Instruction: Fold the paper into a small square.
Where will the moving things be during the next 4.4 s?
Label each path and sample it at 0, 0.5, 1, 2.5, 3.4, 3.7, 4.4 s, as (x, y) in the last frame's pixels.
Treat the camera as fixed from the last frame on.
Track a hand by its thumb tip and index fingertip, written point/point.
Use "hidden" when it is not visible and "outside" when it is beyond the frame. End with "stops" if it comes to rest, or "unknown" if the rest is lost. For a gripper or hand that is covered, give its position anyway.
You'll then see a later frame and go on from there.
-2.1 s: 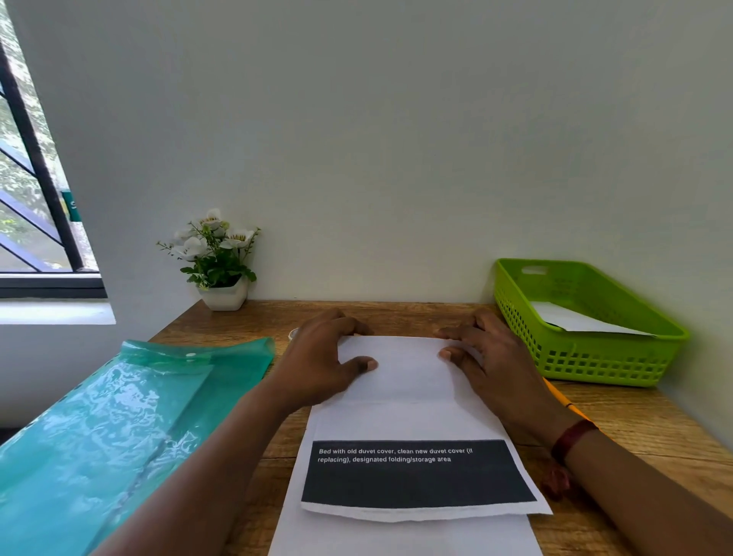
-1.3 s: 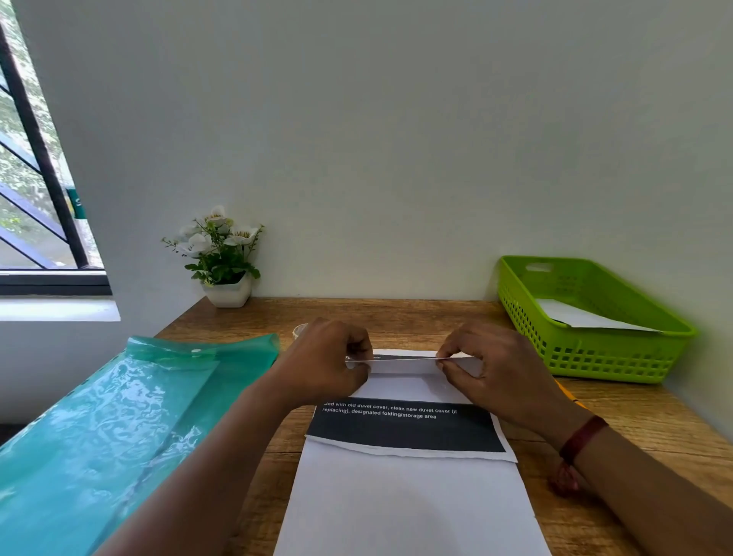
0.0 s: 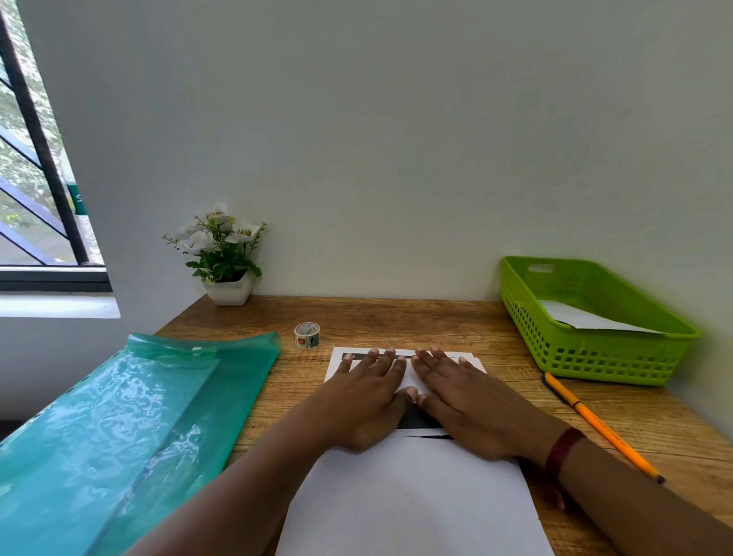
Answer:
white paper with black printed block: (410, 387) (405, 387) (406, 392) (411, 366) (403, 380) stops
left hand: (412, 391)/(404, 354) (403, 396)/(380, 353) (390, 397)/(368, 342) (368, 352)/(370, 340) (400, 397)/(391, 359) (411, 401)/(402, 363) (407, 399)/(381, 359)
right hand: (417, 395)/(410, 353) (418, 402)/(420, 357) (437, 391)/(439, 349) (449, 350)/(442, 322) (429, 395)/(412, 361) (417, 403)/(406, 363) (421, 411)/(422, 359)

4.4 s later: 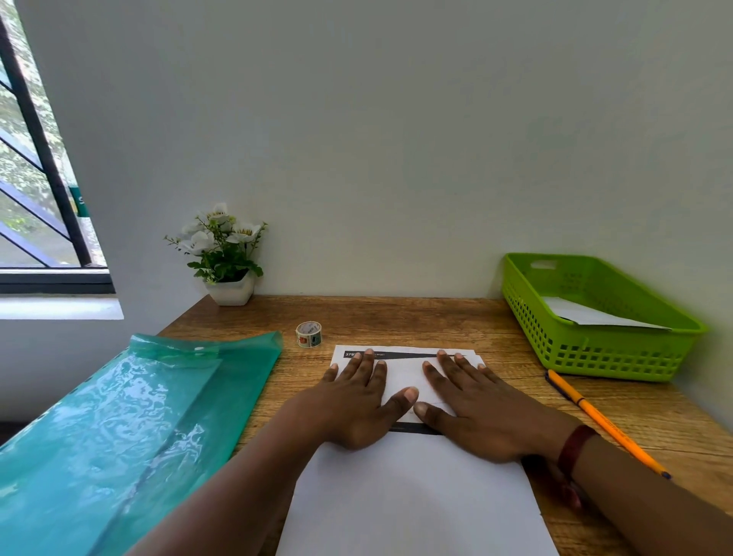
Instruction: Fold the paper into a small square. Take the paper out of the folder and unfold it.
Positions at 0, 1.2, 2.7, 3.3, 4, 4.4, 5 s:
teal plastic folder: (131, 433) (131, 433) (131, 433) (133, 457) (153, 436) (159, 426) (156, 426)
left hand: (409, 396)/(383, 357) (397, 396)/(376, 360) (331, 297)/(319, 277) (171, 346)/(155, 333) (76, 370)/(71, 377) (65, 366)/(66, 367) (64, 363)/(61, 368)
right hand: (423, 408)/(424, 357) (425, 397)/(428, 356) (425, 340)/(412, 336) (244, 364)/(245, 340) (216, 319)/(224, 322) (210, 336)/(212, 329) (208, 345)/(209, 347)

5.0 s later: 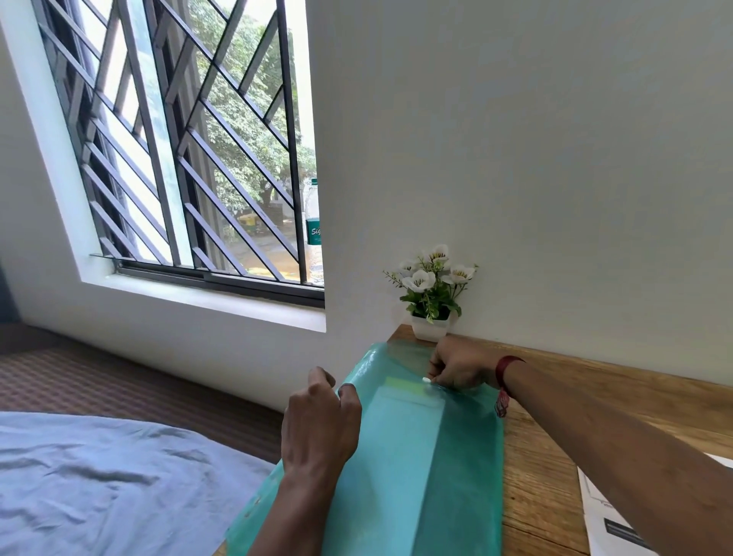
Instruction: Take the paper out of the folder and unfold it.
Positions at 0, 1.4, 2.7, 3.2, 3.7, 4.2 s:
white envelope: (387, 459) (397, 415) (475, 294) (607, 380) (647, 433) (636, 445)
left hand: (339, 383)/(335, 386) (344, 388)/(338, 394) (409, 368)/(392, 339) (668, 462)/(586, 331) outside/(680, 358) outside/(675, 371)
right hand: (430, 384)/(435, 389) (427, 327)/(425, 322) (560, 212)/(549, 207) outside outside outside

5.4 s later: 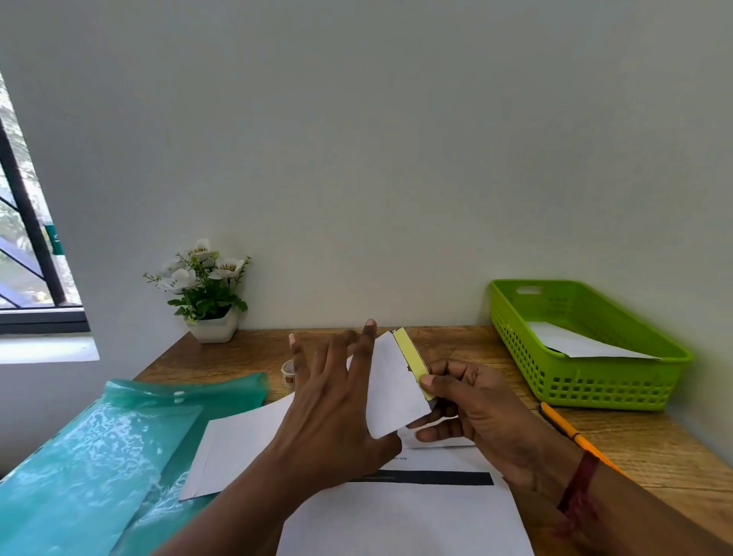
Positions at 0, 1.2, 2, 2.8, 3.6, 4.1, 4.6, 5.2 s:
white paper with black printed block: (418, 439) (418, 439) (418, 439) (397, 407) (446, 363) (436, 381) (432, 390) (431, 393)
white envelope: (315, 418) (331, 408) (344, 386) (281, 370) (263, 370) (265, 370) (263, 378) (264, 378)
left hand: (405, 435)/(367, 317) (390, 452)/(389, 336) (374, 419)/(355, 310) (318, 394)/(305, 314) (301, 390)/(285, 314) (292, 398)/(292, 313) (292, 402)/(293, 313) (292, 406)/(298, 315)
right hand: (422, 378)/(412, 378) (425, 381)/(421, 381) (441, 357)/(435, 378) (424, 403)/(435, 364) (487, 345)/(481, 348) (469, 355)/(463, 367) (462, 361)/(452, 366) (458, 365)/(446, 368)

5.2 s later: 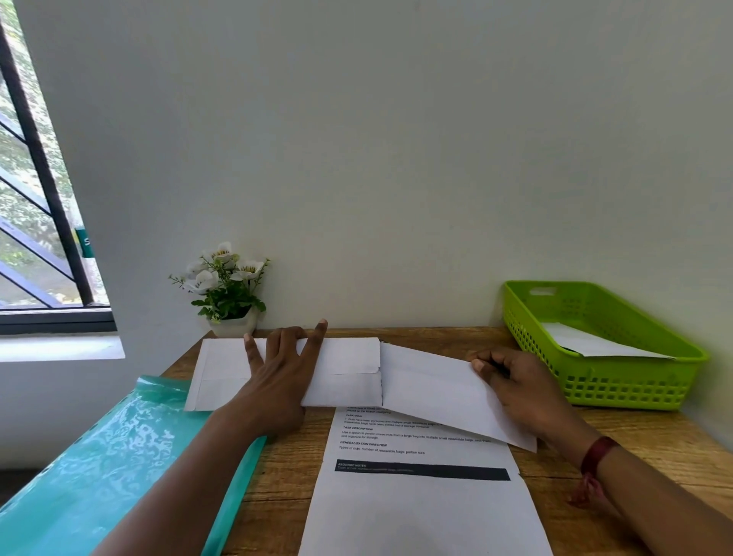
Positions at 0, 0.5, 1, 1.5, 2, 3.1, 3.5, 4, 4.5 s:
white paper with black printed block: (447, 390) (459, 397) (441, 340) (439, 342) hidden hidden hidden hidden hidden
white envelope: (286, 374) (337, 384) (316, 369) (327, 370) (342, 379) (391, 426) (427, 437) (423, 465) (422, 471)
left hand: (313, 402)/(319, 314) (360, 417)/(367, 328) (352, 395)/(335, 318) (363, 398)/(346, 321) (380, 410)/(365, 331) (456, 382)/(409, 348) (436, 356)/(434, 355) (412, 383)/(410, 360) (420, 367)/(413, 383)
right hand: (473, 362)/(462, 365) (466, 357)/(457, 351) (485, 343)/(485, 332) (475, 345)/(455, 341) (452, 357)/(433, 352) (469, 352)/(472, 343) (465, 358)/(469, 338) (444, 385)/(445, 367) (440, 384)/(439, 378)

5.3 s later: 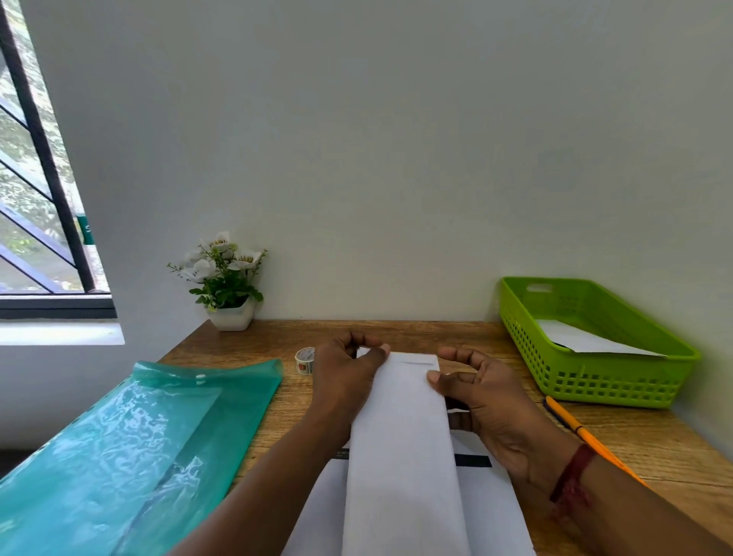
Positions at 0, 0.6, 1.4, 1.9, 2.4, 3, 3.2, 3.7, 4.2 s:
white envelope: (403, 456) (370, 396) (390, 346) (387, 380) (390, 399) (401, 405) (403, 406) stops
left hand: (385, 347)/(380, 346) (278, 311)/(263, 308) (301, 339)/(308, 332) (287, 388)/(310, 376) (294, 393)/(315, 391) (400, 414)/(391, 374) stops
right hand: (426, 377)/(434, 353) (414, 430)/(408, 399) (468, 358)/(466, 354) (463, 388)/(461, 382) (429, 415)/(435, 378) (408, 399)/(402, 363) (406, 406)/(400, 372) (409, 413)/(416, 374) (420, 407)/(433, 370)

